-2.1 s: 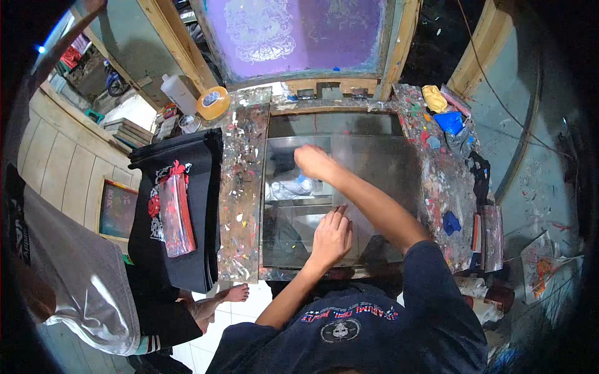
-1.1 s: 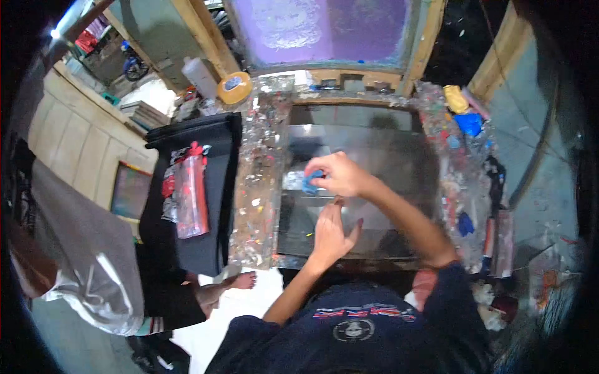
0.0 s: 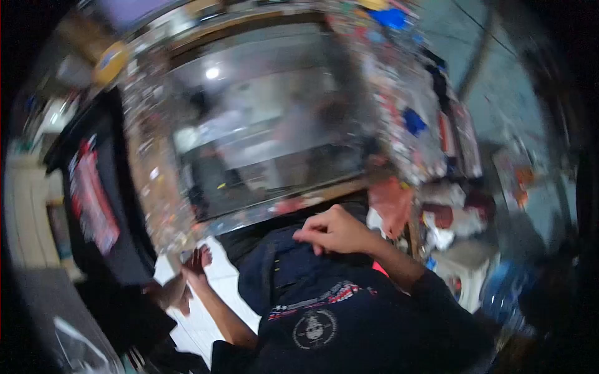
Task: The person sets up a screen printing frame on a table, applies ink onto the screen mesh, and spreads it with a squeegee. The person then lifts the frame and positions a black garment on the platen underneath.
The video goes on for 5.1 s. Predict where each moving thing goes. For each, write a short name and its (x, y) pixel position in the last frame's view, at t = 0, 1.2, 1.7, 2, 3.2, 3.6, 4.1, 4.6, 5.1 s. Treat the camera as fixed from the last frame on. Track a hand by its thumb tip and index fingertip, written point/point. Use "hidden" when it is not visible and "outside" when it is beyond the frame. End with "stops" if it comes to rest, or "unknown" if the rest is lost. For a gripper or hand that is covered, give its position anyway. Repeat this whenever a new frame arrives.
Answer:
clear plastic film sheet: (271, 117) (271, 117) (271, 117) (271, 117) (271, 117) (271, 117) (271, 117) (271, 117) (284, 93)
black rag: (438, 79) (438, 79) (439, 75) (436, 80) (220, 78) (142, 152) (135, 177) stops
small black cloth scrap: hidden hidden hidden hidden outside (278, 76) (207, 130) (231, 86) hidden
left hand: (181, 255)/(197, 248) (330, 141)/(320, 131) (348, 126)/(340, 118) (369, 132)/(365, 121) (234, 70)/(222, 48) (145, 164)/(124, 153) (222, 155)/(215, 159) (223, 158)/(216, 162) (227, 130)/(222, 134)
right hand: (304, 235)/(308, 241) (471, 141)/(470, 141) (448, 67)/(448, 64) (441, 81)/(440, 74) outside (290, 46)/(284, 38) (223, 113)/(214, 103) (256, 116)/(239, 105) (282, 206)/(269, 203)

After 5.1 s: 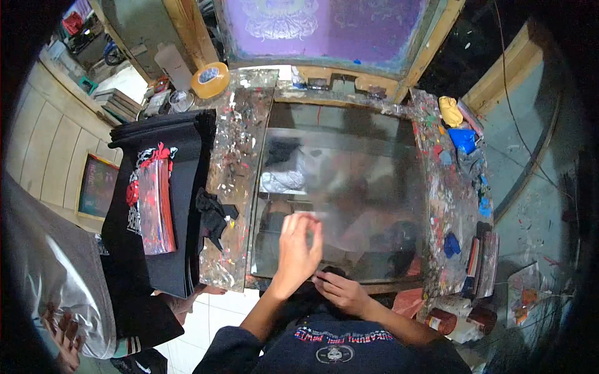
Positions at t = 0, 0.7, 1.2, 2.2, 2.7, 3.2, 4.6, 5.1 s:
purple screen printing frame: (318, 24) (318, 24) (318, 24) (318, 24) (318, 24) (318, 24) (332, 9) (342, 179)
clear plastic film sheet: (360, 192) (387, 184) (382, 193) (356, 188) (352, 192) (352, 192) (352, 192) hidden
black rag: (214, 215) (214, 215) (214, 215) (209, 215) (310, 285) (479, 197) (486, 177) (486, 177)
left hand: (320, 227)/(315, 228) (376, 235)/(370, 233) (362, 232)/(356, 232) (335, 231)/(328, 233) (285, 235)/(280, 236) (302, 209)/(295, 210) outside (299, 277)/(282, 255)
right hand: (331, 290)/(322, 284) (333, 216)/(345, 199) (286, 182)/(292, 163) (217, 213)/(215, 192) (317, 293)/(314, 281) (476, 200)/(483, 199) (468, 161)/(474, 165) (471, 151)/(474, 154)

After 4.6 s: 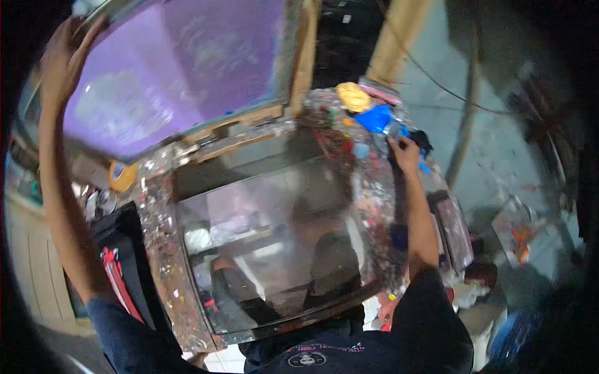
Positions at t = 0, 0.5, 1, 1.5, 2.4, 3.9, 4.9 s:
purple screen printing frame: (173, 70) (236, 231) (239, 232) (231, 237) stops
gray ink bag: (391, 140) (392, 140) (391, 143) (400, 151) (216, 364) outside outside
left hand: (88, 34)/(86, 16) (232, 335)/(207, 324) (251, 324)/(232, 319) (283, 297)/(255, 276) (236, 353)/(229, 348) outside outside
right hand: (388, 139)/(399, 139) (387, 129)/(393, 128) (394, 129)/(397, 130) (405, 128)/(408, 124) (222, 354)/(221, 346) outside (204, 325)/(202, 325)

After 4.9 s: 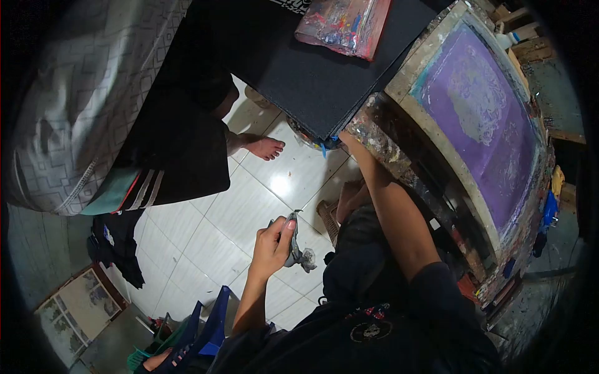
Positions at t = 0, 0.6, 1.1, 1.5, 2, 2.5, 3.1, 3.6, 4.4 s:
gray ink bag: (294, 246) (316, 247) (359, 251) (393, 251) (378, 267) (302, 278) (323, 315) (329, 282) (348, 234)
left hand: (292, 222)/(286, 236) (310, 224)/(305, 238) (354, 216)/(350, 232) (399, 214)/(384, 233) (386, 234)/(372, 253) (292, 247)/(297, 265) (344, 304)/(339, 302) (344, 254)/(325, 265) (342, 206)/(322, 228)
right hand: (332, 127)/(327, 124) (319, 140)/(317, 135) (387, 220)/(379, 204) (428, 202)/(420, 200) (469, 162)/(460, 160) (338, 241)/(320, 212) (383, 307)/(384, 310) (488, 263)/(488, 265) (312, 160)/(302, 151)

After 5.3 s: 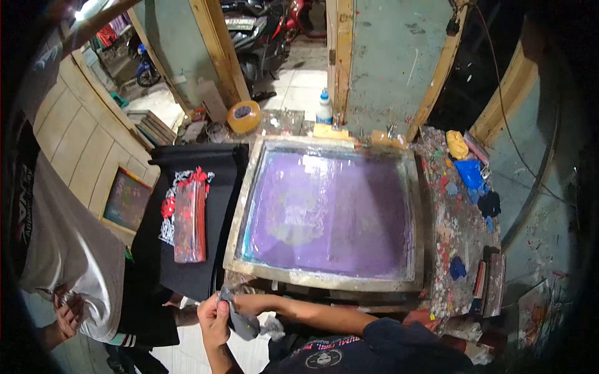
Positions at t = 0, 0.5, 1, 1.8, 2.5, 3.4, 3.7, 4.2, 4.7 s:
gray ink bag: (242, 319) (334, 222) (381, 159) (367, 161) (360, 157) (409, 161) (385, 151) (395, 153) (383, 150)
left hand: (224, 301)/(232, 307) (326, 195)/(330, 205) (352, 157)/(360, 158) (301, 160)/(307, 161) (297, 159)/(304, 160) (297, 159)/(303, 161) (295, 159)/(301, 159) stops
right hand: (229, 311)/(233, 316) (321, 259)/(319, 229) (381, 180)/(388, 162) (370, 176)/(376, 163) (358, 168)/(360, 163) (408, 170)/(417, 164) (386, 162)/(391, 153) (397, 164)/(401, 151) (385, 158)/(383, 142)

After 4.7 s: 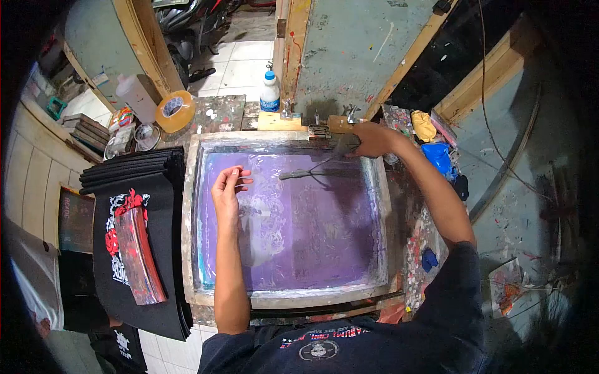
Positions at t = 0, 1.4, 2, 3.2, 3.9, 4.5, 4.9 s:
gray ink bag: (347, 145) (351, 145) (391, 157) (404, 127) (393, 122) (399, 124) (399, 124)
left hand: (235, 169)/(241, 167) (238, 169)/(244, 169) (298, 177)/(299, 176) (405, 119)/(403, 113) (392, 120)/(388, 112) (352, 220)/(354, 200) (298, 305)/(286, 285)
right hand: (350, 157)/(346, 134) (357, 157)/(355, 135) (390, 169)/(387, 152) (480, 144)/(463, 131) (467, 189)/(471, 184) (485, 249)/(488, 245) (463, 281)/(483, 266)

